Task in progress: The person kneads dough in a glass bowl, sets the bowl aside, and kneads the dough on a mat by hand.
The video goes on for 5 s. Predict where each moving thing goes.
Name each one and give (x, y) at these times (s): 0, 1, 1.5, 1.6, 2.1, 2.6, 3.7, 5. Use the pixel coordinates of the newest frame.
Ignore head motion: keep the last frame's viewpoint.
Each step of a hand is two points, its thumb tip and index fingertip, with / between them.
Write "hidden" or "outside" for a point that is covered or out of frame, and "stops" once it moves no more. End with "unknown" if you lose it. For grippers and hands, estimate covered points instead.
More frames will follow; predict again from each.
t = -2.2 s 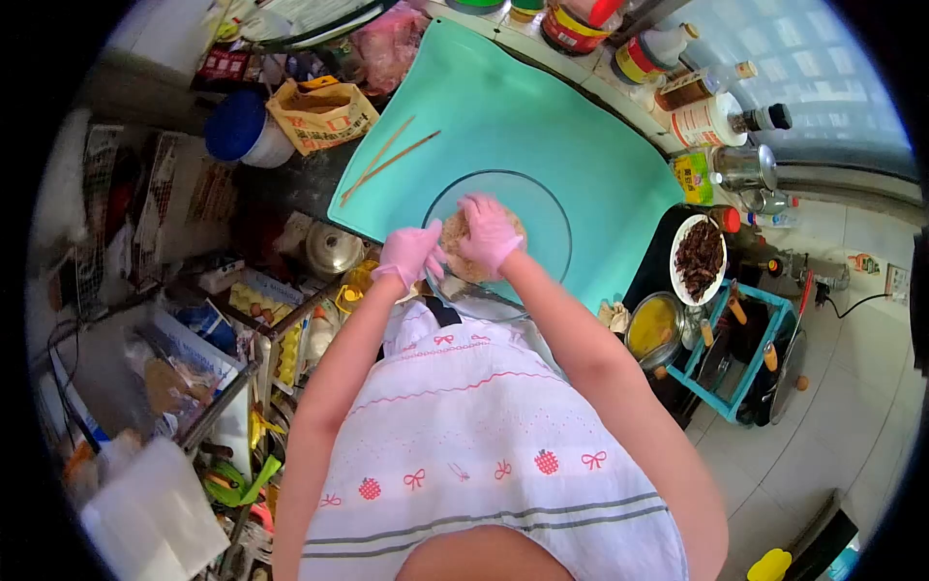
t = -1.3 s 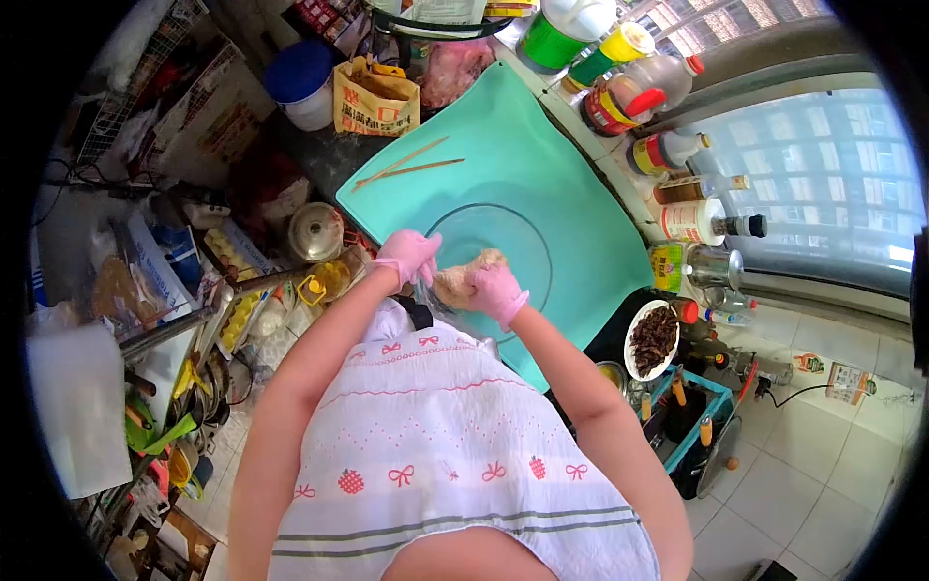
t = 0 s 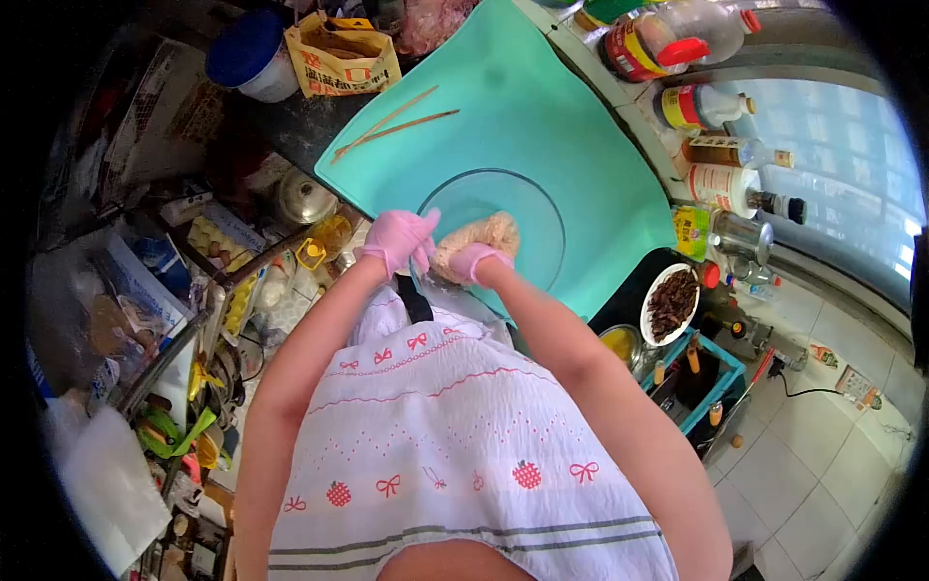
left hand: (441, 216)/(428, 250) (441, 215)/(429, 251) (444, 211)/(430, 246) (445, 211)/(431, 245) (448, 215)/(432, 251) (446, 220)/(427, 249) (429, 206)/(406, 218) (446, 198)/(430, 193)
right hand: (457, 266)/(465, 265) (489, 239)/(500, 244) (460, 258)/(469, 259) (459, 249)/(465, 250) (468, 250)/(473, 255) (499, 235)/(505, 241) (475, 240)/(471, 257) (445, 220)/(448, 225)

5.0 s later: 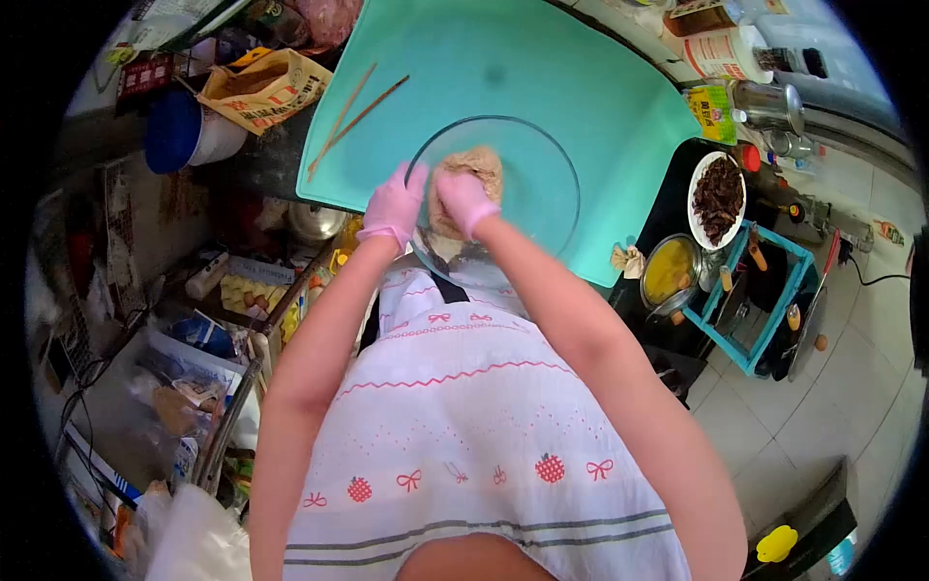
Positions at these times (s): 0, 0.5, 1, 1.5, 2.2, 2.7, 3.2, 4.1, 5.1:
right hand: (439, 188)/(446, 191) (479, 172)/(480, 173) (441, 223)/(449, 219) (439, 195)/(449, 202) (471, 249)/(486, 252) (451, 186)/(463, 199) (438, 180)/(459, 191) (443, 210)/(449, 224) (455, 175)/(471, 191)

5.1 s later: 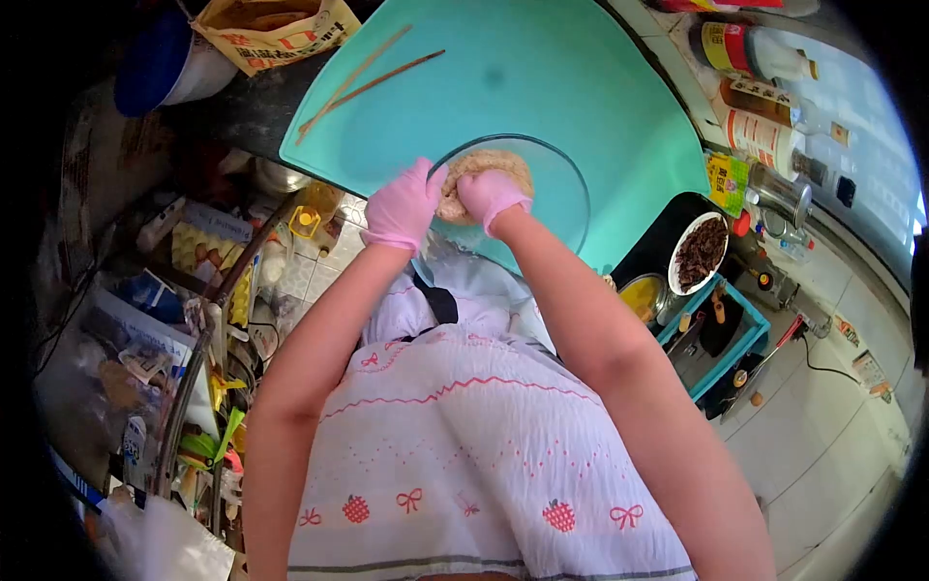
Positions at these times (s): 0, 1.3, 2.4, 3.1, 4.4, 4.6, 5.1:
ball of dough: (485, 177) (494, 181) (496, 189) (503, 186) (502, 188) (497, 214) (503, 201)
right hand: (466, 178)/(475, 195) (525, 171)/(498, 178) (433, 203)/(435, 203) (533, 185)/(507, 189) (437, 204)/(436, 197) (464, 197)/(478, 191) (484, 257)/(502, 262)

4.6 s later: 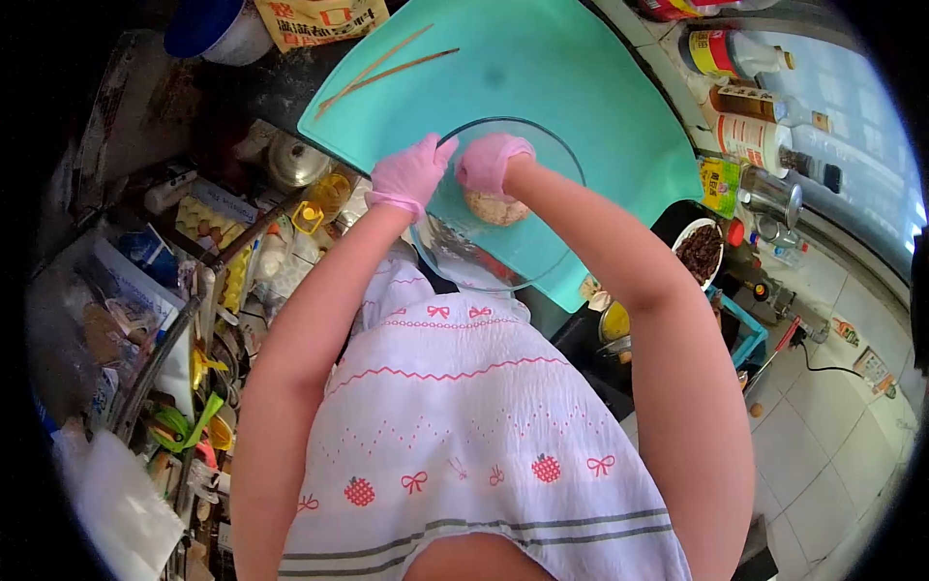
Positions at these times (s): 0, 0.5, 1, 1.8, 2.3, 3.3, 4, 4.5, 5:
ball of dough: (496, 198) (504, 193) (501, 185) (496, 189) (489, 192) (488, 192) (481, 197) (468, 199) (482, 193)
right hand: (466, 178)/(480, 176) (482, 245)/(499, 253) (481, 218)/(498, 229) (474, 241)/(491, 253) (461, 189)/(477, 197) (459, 218)/(476, 228) (510, 169)/(513, 189) (486, 190)/(487, 206) (445, 204)/(447, 206)

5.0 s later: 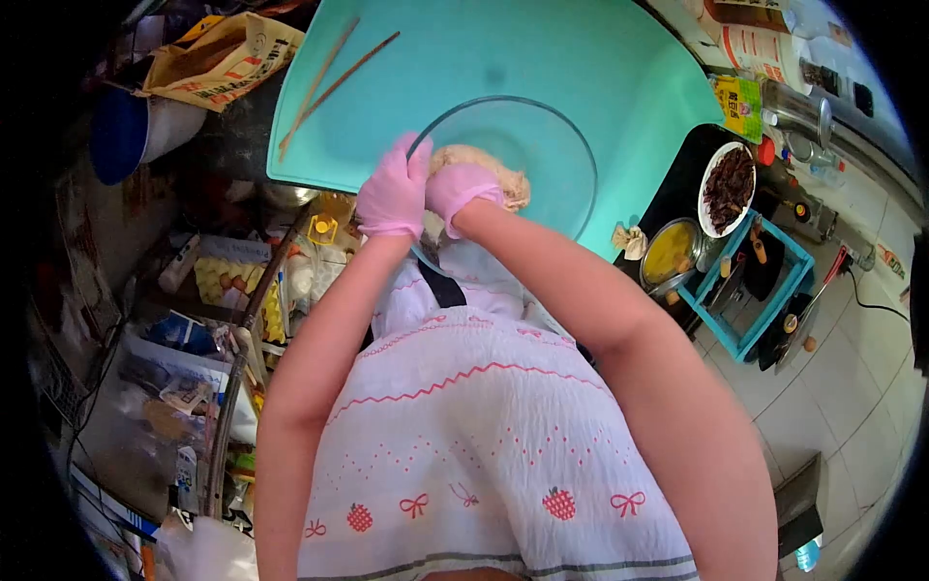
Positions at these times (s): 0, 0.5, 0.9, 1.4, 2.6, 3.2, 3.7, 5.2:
ball of dough: (479, 176) (467, 190) (469, 179) (459, 169) (470, 179) (658, 255) (487, 185) (353, 266)
clear glass bowl: (498, 192) (502, 193) (499, 195) (499, 194) (508, 190) (509, 192) (508, 189) (525, 223)
left hand: (426, 147)/(410, 141) (426, 145)/(405, 140) (425, 145)/(404, 141) (429, 144)/(409, 132) (433, 140)/(414, 138) (434, 148)/(417, 153) (432, 144)/(417, 155) (247, 270)/(347, 177)
right hand: (442, 201)/(446, 199) (491, 169)/(491, 182) (516, 168)/(512, 177) (446, 175)/(447, 173) (461, 152)/(477, 140) (659, 272)/(720, 259) (467, 247)/(472, 197) (540, 200)/(550, 169)

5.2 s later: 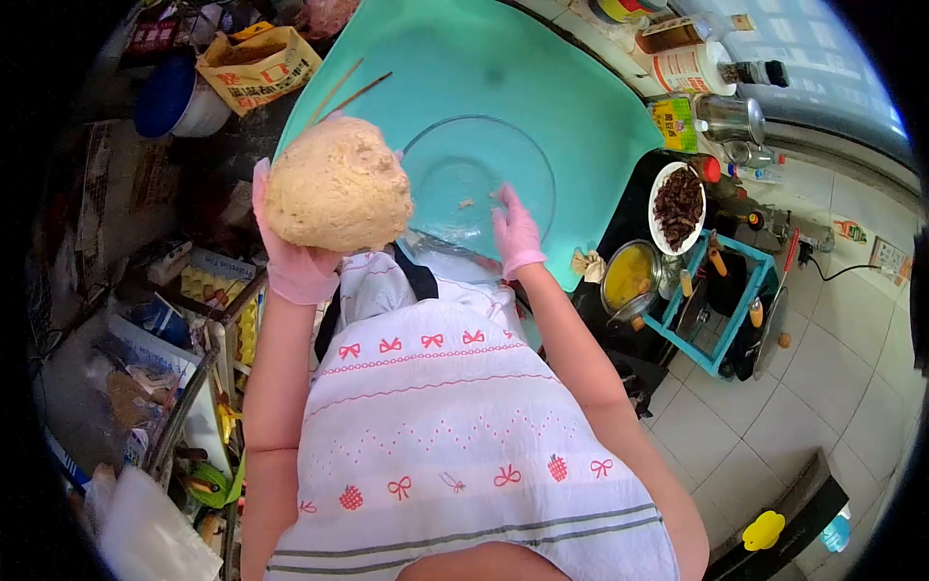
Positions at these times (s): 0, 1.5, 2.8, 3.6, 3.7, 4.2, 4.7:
ball of dough: (338, 186) (359, 186) (358, 193) (370, 203) (382, 202) (373, 197) (354, 188)
left hand: (264, 163)/(348, 124) (361, 229)/(343, 133) (283, 166)/(365, 132) (335, 200)/(349, 129) (337, 175)/(370, 135) (298, 190)/(380, 126) (299, 195)/(328, 121)
right hand: (497, 210)/(506, 184) (439, 242)/(392, 190) (473, 233)/(470, 194) (548, 210)/(519, 154) (474, 258)/(471, 173) (583, 165)/(531, 172) (487, 233)/(508, 201)

